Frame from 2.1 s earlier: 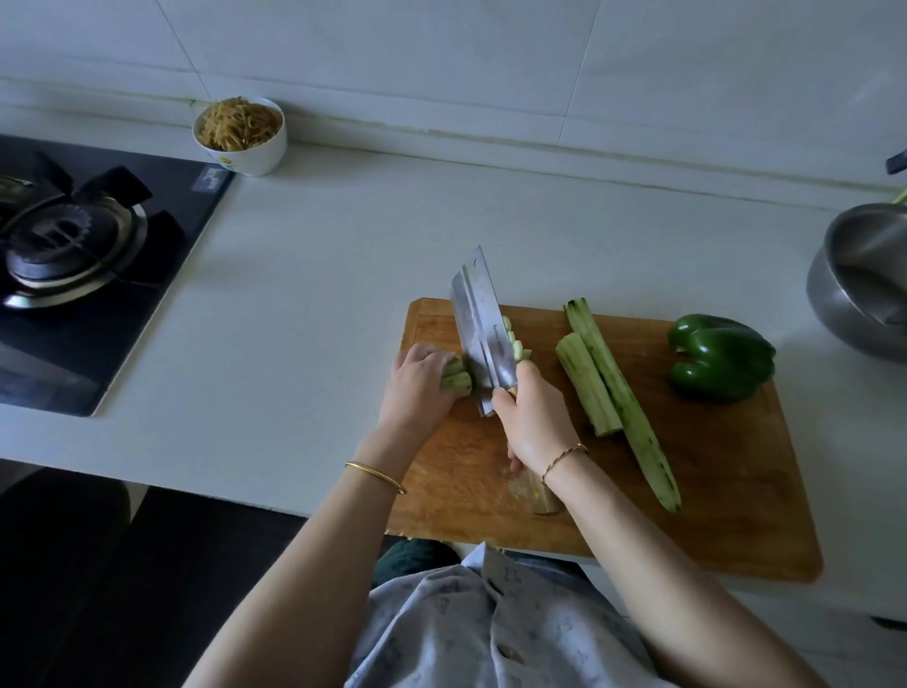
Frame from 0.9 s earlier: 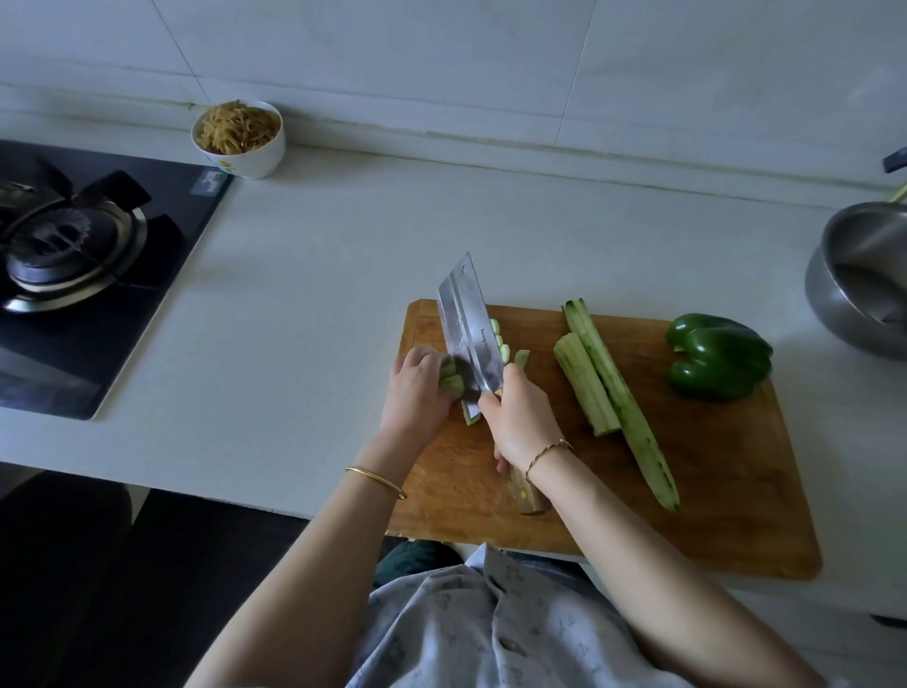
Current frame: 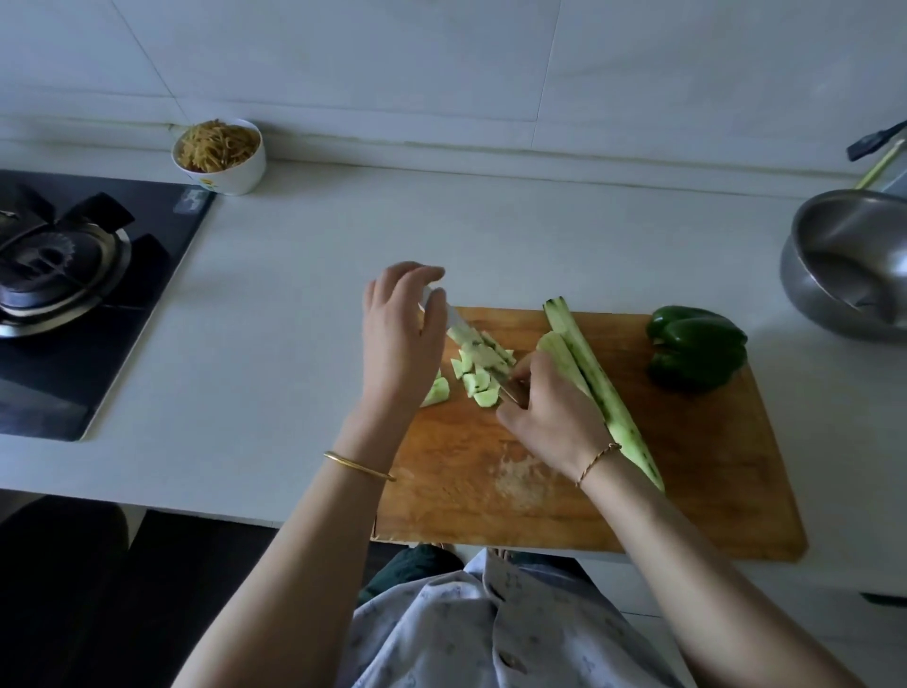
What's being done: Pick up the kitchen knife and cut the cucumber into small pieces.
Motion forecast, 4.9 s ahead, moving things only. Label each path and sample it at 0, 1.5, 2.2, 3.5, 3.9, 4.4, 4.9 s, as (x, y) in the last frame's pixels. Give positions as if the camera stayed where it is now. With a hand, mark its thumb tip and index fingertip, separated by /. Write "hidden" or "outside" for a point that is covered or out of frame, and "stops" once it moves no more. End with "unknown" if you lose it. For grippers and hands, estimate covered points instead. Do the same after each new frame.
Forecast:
steel cleaver with wooden handle: (475, 348) (533, 314) (486, 314) (440, 335) (445, 332) (437, 332) (439, 340)
pair of peeled cucumber halves: (432, 392) (432, 392) (425, 372) (421, 376) (418, 377) stops
left hand: (433, 289)/(438, 270) (516, 348)/(510, 336) (443, 383)/(426, 345) (440, 388)/(425, 356) (438, 389)/(421, 360) (437, 387)/(424, 358) (428, 388)/(413, 361)
right hand: (498, 400)/(515, 378) (570, 389)/(579, 363) (506, 373)/(509, 361) (462, 382)/(470, 388) (469, 376)/(479, 387) (457, 378)/(465, 387) (461, 380)/(470, 388)

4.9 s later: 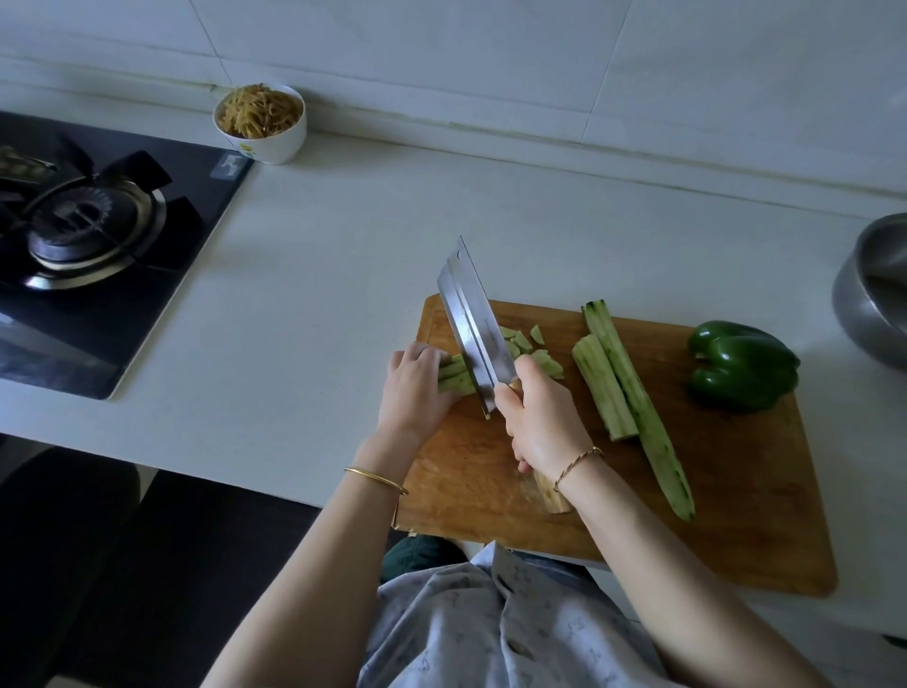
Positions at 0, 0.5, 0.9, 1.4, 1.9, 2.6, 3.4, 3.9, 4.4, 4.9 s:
steel cleaver with wooden handle: (479, 335) (474, 336) (475, 333) (465, 333) (501, 334) (488, 334) (481, 330) (473, 333) (473, 338) (473, 330)
right hand: (498, 378)/(507, 388) (491, 378)/(497, 390) (494, 379)/(502, 389) (484, 377)/(488, 381) (515, 373)/(515, 378) (506, 379)/(510, 387) (498, 379)/(504, 389) (490, 379)/(493, 387) stops

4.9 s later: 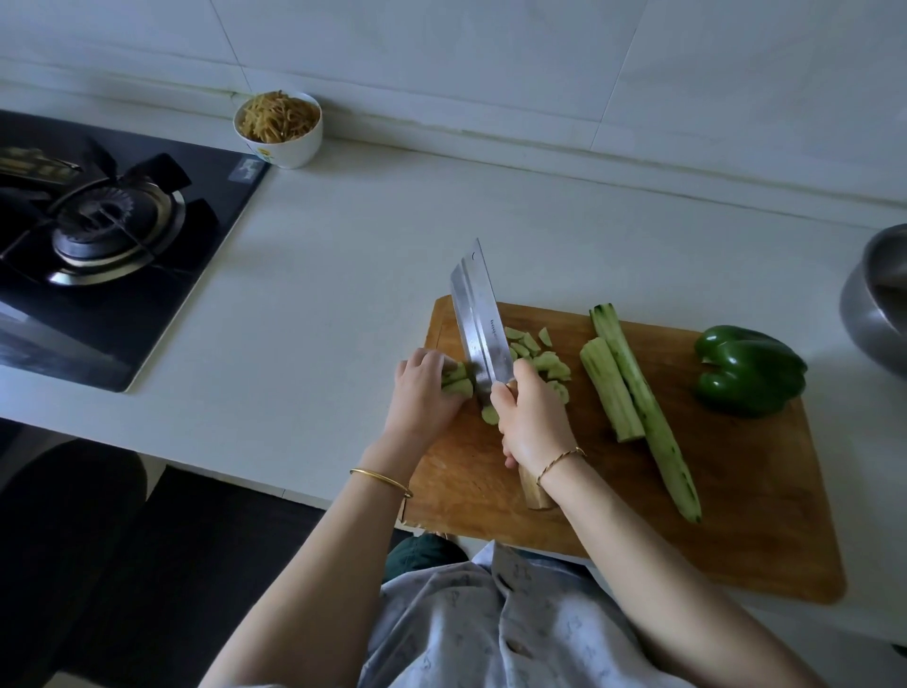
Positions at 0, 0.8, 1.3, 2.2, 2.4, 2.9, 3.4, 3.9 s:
steel cleaver with wooden handle: (483, 329) (473, 337) (474, 338) (469, 336) (466, 336) (472, 325) stops
left hand: (459, 386)/(453, 366) (455, 385)/(452, 374) (446, 380)/(446, 369) (435, 379)/(442, 370) stops
right hand: (497, 378)/(503, 391) (492, 383)/(495, 392) (491, 384)/(494, 393) (488, 382)/(489, 388) (483, 380)/(484, 386) (486, 366)/(486, 363) stops

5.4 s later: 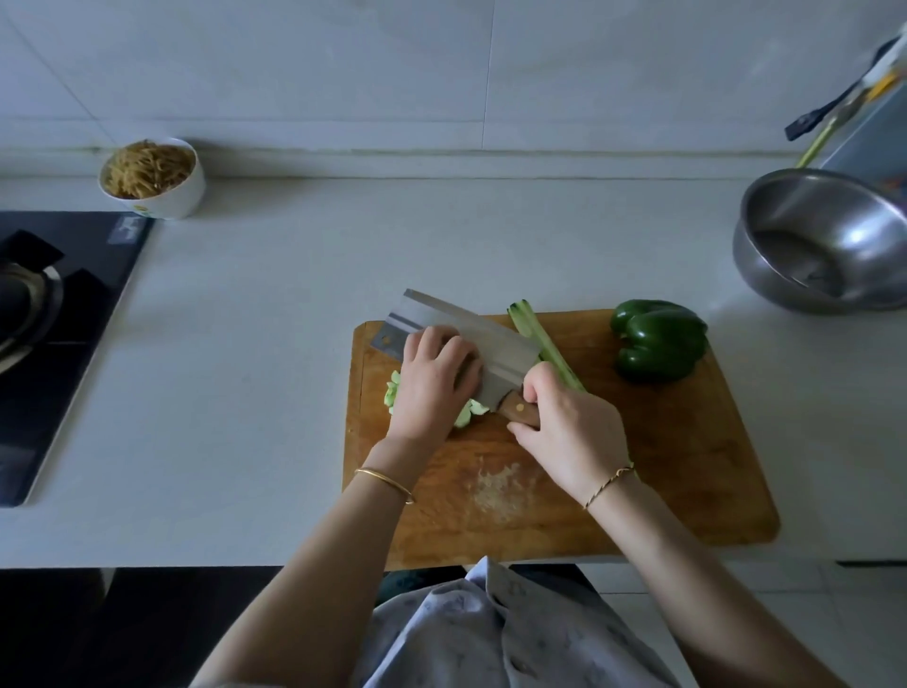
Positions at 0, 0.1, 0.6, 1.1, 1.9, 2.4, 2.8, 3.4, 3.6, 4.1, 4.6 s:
steel cleaver with wooden handle: (471, 348) (480, 348) (504, 312) (571, 298) (516, 317) (400, 408) (443, 383) (460, 368) (449, 371) (432, 374) (420, 371)
short peeled cucumber section: (530, 395) (530, 395) (530, 395) (548, 389) (423, 362) (329, 413) (378, 415) (401, 413) (402, 411) (409, 402) (403, 403)
pile of small cucumber pieces: (465, 406) (465, 406) (465, 406) (465, 406) (465, 406) (437, 400) (465, 376) stops
left hand: (474, 358)/(465, 357) (466, 361)/(458, 357) (415, 386)/(413, 373) (495, 398)/(530, 374) (402, 369)/(414, 339) (333, 417)/(339, 388) (373, 423)/(387, 391) (402, 405)/(396, 377) (412, 403)/(377, 387) (414, 389)/(388, 379) (405, 388)/(391, 384)
right hand: (507, 428)/(534, 398) (518, 430)/(544, 399) (537, 386)/(570, 364) (596, 374)/(618, 354) (533, 380)/(541, 386) (422, 456)/(439, 470) (465, 428)/(473, 439) (485, 420)/(504, 435) (474, 420)/(488, 436) (457, 415)/(466, 423) (444, 412)/(452, 420)

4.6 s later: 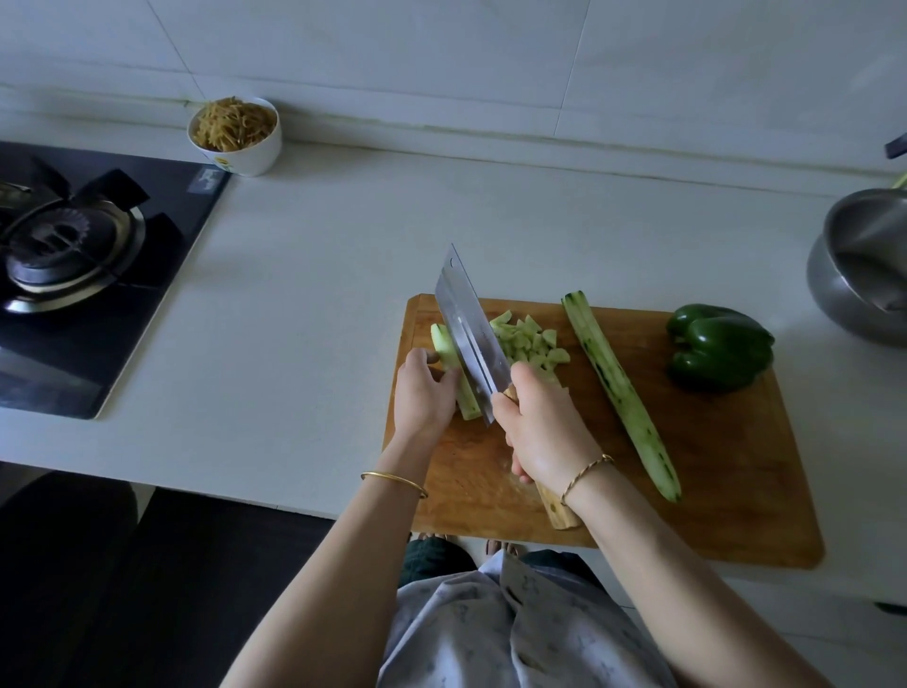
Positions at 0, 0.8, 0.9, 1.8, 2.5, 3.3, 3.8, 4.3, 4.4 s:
steel cleaver with wooden handle: (476, 343) (504, 332) (499, 334) (490, 336) (482, 346) (512, 337) (530, 327) (498, 345) (488, 349)
short peeled cucumber section: (456, 372) (466, 365) (467, 364) (468, 364) (462, 364) (470, 365) (456, 372) (445, 372) (434, 368)
left hand: (453, 362)/(439, 356) (462, 355)/(445, 347) (463, 355)/(446, 347) (463, 354)/(446, 347) (459, 355)/(446, 349) (457, 366)/(450, 361) (437, 358)/(426, 356) (434, 372)/(415, 354) (423, 369)/(408, 351)
right hand: (496, 386)/(501, 395) (525, 370)/(535, 386) (519, 371)/(532, 391) (512, 372)/(517, 386) (499, 385)/(504, 395) (529, 385)/(547, 405) (551, 375)/(568, 395) (524, 381)/(537, 398) (516, 383)/(530, 400)

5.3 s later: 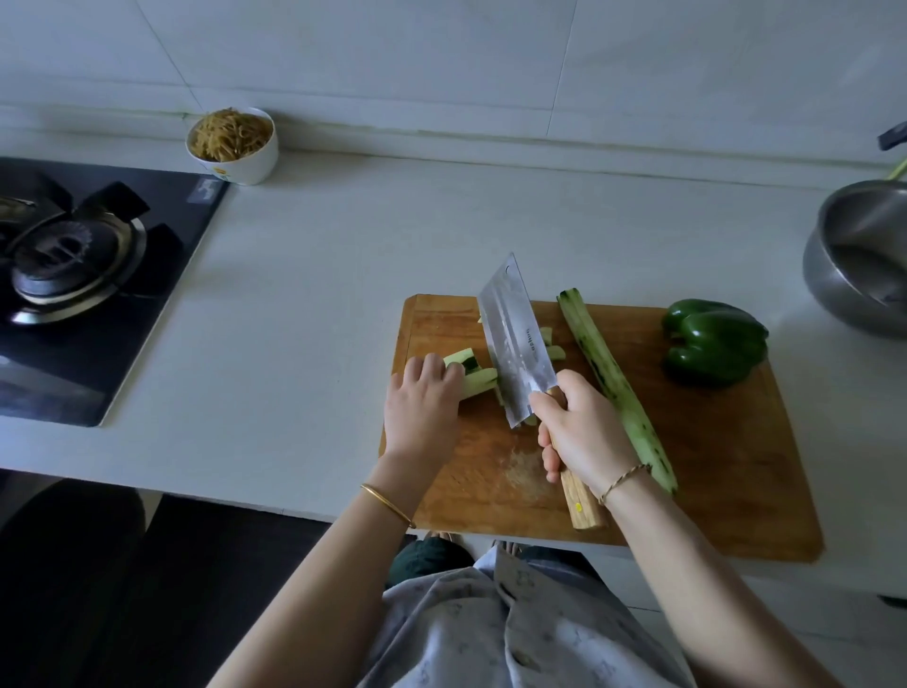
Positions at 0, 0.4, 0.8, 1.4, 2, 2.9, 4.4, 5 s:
steel cleaver with wooden handle: (519, 349) (512, 349) (516, 347) (486, 342) (491, 340) (487, 323) (471, 331) (478, 328)
left hand: (451, 399)/(453, 374) (450, 395)/(444, 372) (469, 397)/(452, 350) (465, 397)/(457, 351) (470, 388)/(463, 345) (470, 393)/(459, 351) (470, 390)/(456, 354) (462, 393)/(450, 351)
right hand: (535, 389)/(545, 401) (529, 389)/(544, 404) (535, 389)/(550, 410) (502, 400)/(519, 418) (508, 394)/(528, 414) (506, 377)/(524, 397) (492, 376)/(504, 394) (497, 378)/(510, 393)

